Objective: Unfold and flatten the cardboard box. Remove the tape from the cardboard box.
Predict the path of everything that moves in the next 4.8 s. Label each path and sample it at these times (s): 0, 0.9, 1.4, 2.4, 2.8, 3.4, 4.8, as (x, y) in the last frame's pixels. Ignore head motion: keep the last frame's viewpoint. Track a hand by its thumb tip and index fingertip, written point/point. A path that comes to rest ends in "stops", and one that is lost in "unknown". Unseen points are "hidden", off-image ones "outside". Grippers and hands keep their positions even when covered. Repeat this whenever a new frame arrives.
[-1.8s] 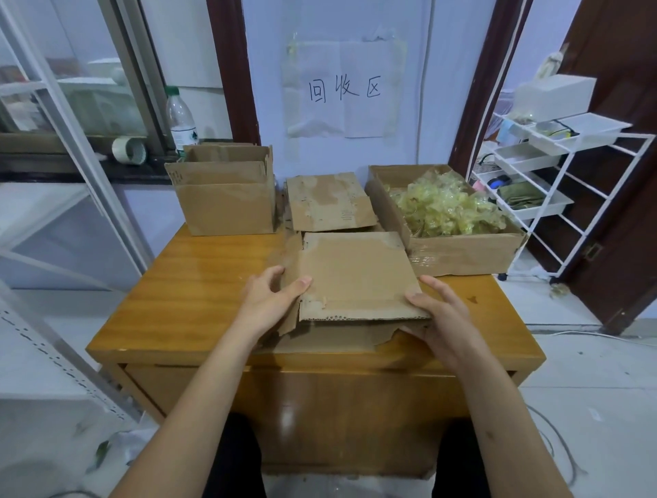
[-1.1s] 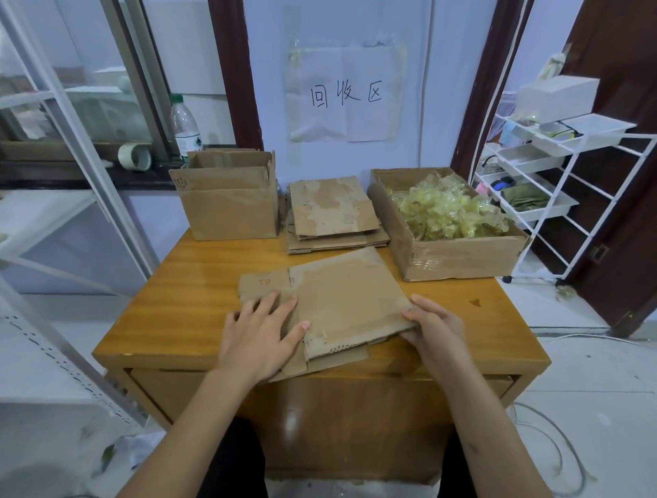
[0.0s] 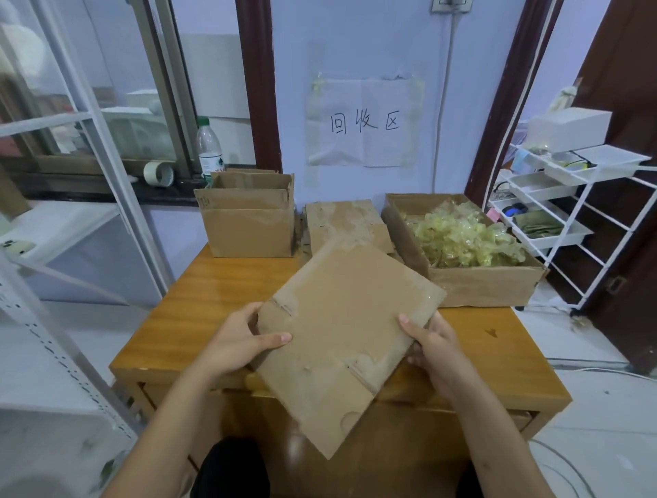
flattened cardboard box with thumb notches: (344, 331) (344, 185) (334, 182) (333, 200) (329, 200) (331, 198) (349, 199)
left hand: (297, 337)/(276, 312) (315, 248)/(302, 228) (316, 231)/(313, 222) (337, 271)/(319, 232) (338, 270)/(318, 231) (338, 266)/(316, 226) (247, 203)/(232, 173)
right hand: (398, 312)/(399, 304) (400, 220)/(405, 189) (376, 219)/(379, 211) (348, 234)/(365, 227) (349, 232)/(365, 225) (348, 229)/(366, 222) (272, 223)/(283, 195)

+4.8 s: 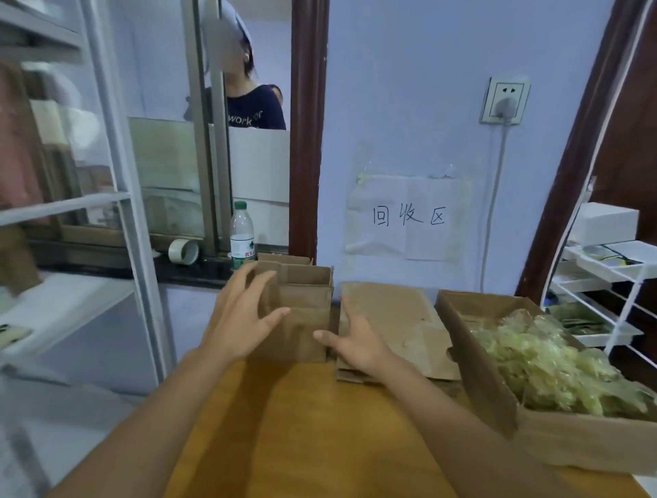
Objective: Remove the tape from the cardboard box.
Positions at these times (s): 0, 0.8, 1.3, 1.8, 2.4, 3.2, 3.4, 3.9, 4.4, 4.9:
taped brown cardboard box: (287, 318) (289, 329) (302, 323) (378, 343) (399, 427) (388, 422) (391, 424) (390, 452) (392, 448) (382, 444)
strip of clear packing tape: hidden hidden hidden hidden hidden (472, 465) (443, 458) (469, 444) (469, 434) (482, 430)
left hand: (288, 305)/(274, 269) (273, 277)/(276, 275) (292, 255)/(295, 257) (367, 314)/(336, 250) (356, 420)/(350, 400) (341, 434)/(306, 379) (383, 369)/(374, 325) (437, 395)/(419, 364) (422, 383)/(418, 366) (435, 385)/(431, 369)
right hand: (315, 331)/(328, 294) (322, 322)/(341, 290) (351, 331)/(357, 302) (455, 359)/(440, 360) (529, 461)/(487, 453) (513, 453)/(519, 434) (488, 440)/(488, 422) (470, 423)/outside (471, 427)/(471, 488) (474, 436)/(461, 482)

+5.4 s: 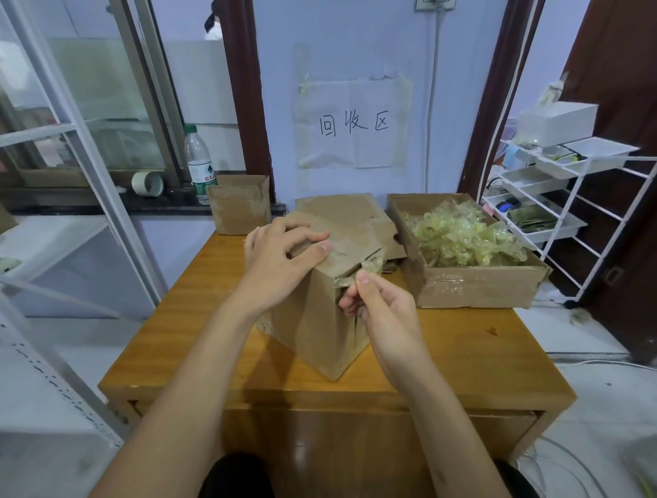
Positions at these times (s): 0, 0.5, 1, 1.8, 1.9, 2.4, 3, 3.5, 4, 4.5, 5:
strip of clear packing tape: (368, 268) (357, 270) (355, 271) (349, 280) (350, 282) (361, 279) (366, 268) (367, 283) (368, 290) (370, 297) (368, 289)
left hand: (329, 238)/(332, 233) (325, 239)/(330, 232) (325, 239)/(331, 233) (331, 244)/(330, 233) (330, 243)/(331, 233) (328, 243)/(331, 233) (367, 285)/(324, 233) (347, 278)/(328, 229) (360, 273)/(326, 229) (361, 264)/(322, 266) (362, 264)/(329, 240)
right hand: (360, 270)/(342, 296) (342, 278)/(335, 304) (343, 280)/(339, 318) (347, 293)/(342, 317) (351, 292)/(345, 315) (347, 308)/(359, 296) (375, 280)/(364, 293) (402, 286)/(377, 298) (379, 268)/(375, 291) (387, 284)/(369, 289) (371, 254)/(386, 275)

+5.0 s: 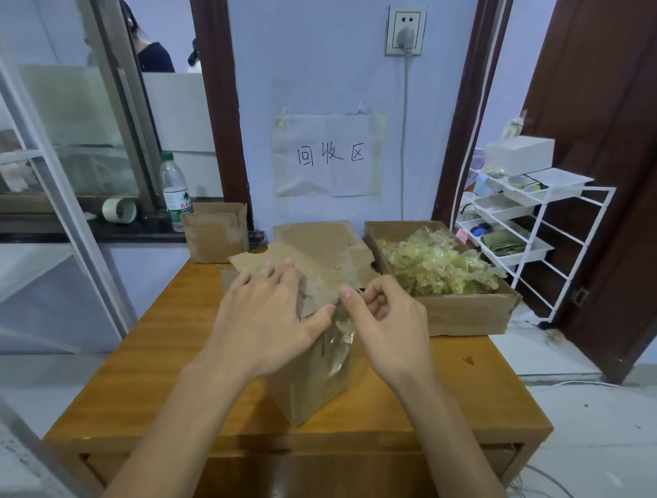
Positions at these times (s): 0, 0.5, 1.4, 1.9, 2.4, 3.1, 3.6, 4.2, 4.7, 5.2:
taped brown cardboard box: (298, 339) (297, 337) (293, 339) (297, 337) (294, 336) (285, 306) (252, 319) (242, 334) (246, 328) (248, 327)
strip of clear packing tape: (342, 323) (349, 329) (347, 352) (344, 369) (340, 376) (344, 296) (311, 285) (317, 302) (309, 314) (290, 311)
left hand: (335, 299)/(303, 272) (334, 301)/(303, 272) (332, 303)/(302, 272) (332, 302)/(301, 273) (333, 300)/(304, 270) (252, 266)/(261, 232) (263, 291)/(234, 267) (243, 315)/(222, 303) (243, 305)/(226, 292) (246, 303)/(227, 290)
right hand: (345, 288)/(360, 309) (376, 296)/(366, 322) (359, 327)/(339, 322) (373, 344)/(337, 344) (316, 394)/(317, 362) (328, 292)/(314, 313) (280, 290)/(278, 319) (296, 298)/(284, 306) (315, 284)/(292, 292) (291, 304)/(291, 291)

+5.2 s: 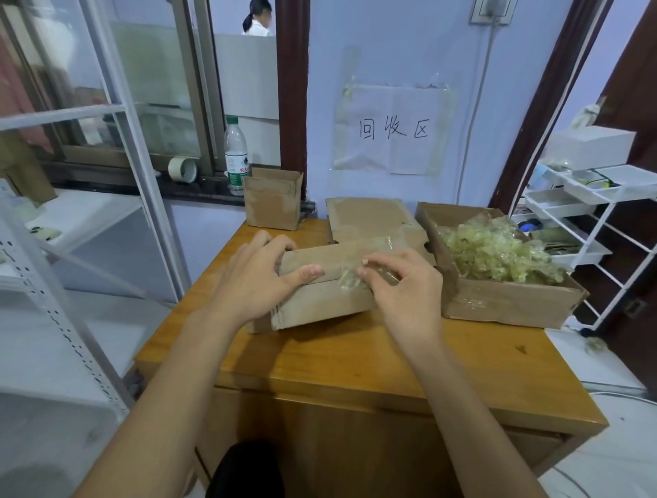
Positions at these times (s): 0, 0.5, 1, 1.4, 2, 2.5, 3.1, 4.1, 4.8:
taped brown cardboard box: (318, 285) (319, 289) (319, 293) (318, 297) (323, 296) (322, 289) (338, 304) (339, 308) (339, 311)
strip of clear packing tape: (359, 275) (358, 280) (356, 286) (356, 287) (378, 280) (377, 284) (400, 271) (388, 277) (400, 274)
left hand: (321, 263)/(298, 250) (324, 267)/(300, 256) (321, 272)/(299, 261) (323, 276)/(299, 264) (323, 279)/(298, 267) (329, 270)/(320, 249) (349, 254)/(341, 250) (346, 256)/(340, 247) (344, 259)/(343, 246)
right hand: (362, 268)/(362, 256) (354, 281)/(352, 269) (364, 273)/(369, 266) (347, 293)/(358, 274) (386, 281)/(381, 270) (385, 280)/(380, 274) (422, 258)/(417, 249) (387, 284)/(392, 261) (397, 279)/(410, 274)

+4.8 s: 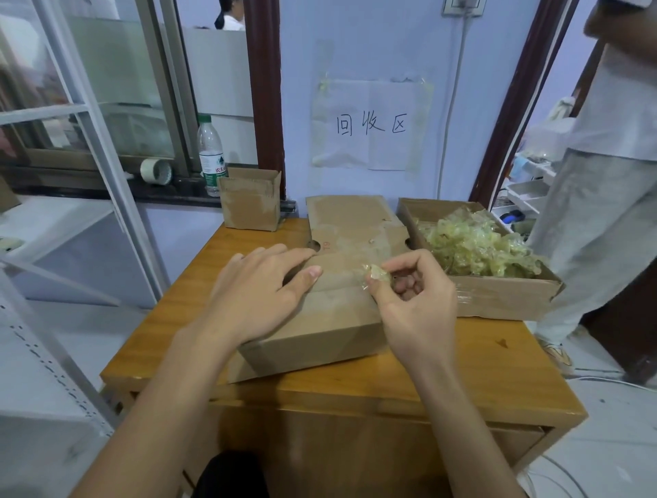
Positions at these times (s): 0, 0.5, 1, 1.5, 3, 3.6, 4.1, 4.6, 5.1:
taped brown cardboard box: (313, 315) (315, 314) (316, 315) (316, 314) (314, 314) (314, 314) (328, 315) (340, 333) (340, 345)
strip of clear packing tape: (374, 275) (361, 281) (361, 286) (381, 276) (387, 281) (375, 292) (392, 319) (413, 338) (408, 362)
left hand: (316, 261)/(317, 247) (316, 260)/(318, 238) (315, 261)/(318, 240) (315, 260)/(318, 240) (316, 263)/(318, 242) (317, 266)/(319, 248) (365, 265)/(336, 284) (367, 288)/(345, 299) (363, 326)/(346, 316)
right hand: (371, 280)/(383, 275) (362, 279)/(365, 266) (358, 287)/(364, 284) (393, 271)/(392, 277) (375, 273)/(372, 282) (377, 270)/(395, 293) (397, 282)/(414, 298) (424, 307)/(424, 342) (414, 338)/(421, 370)

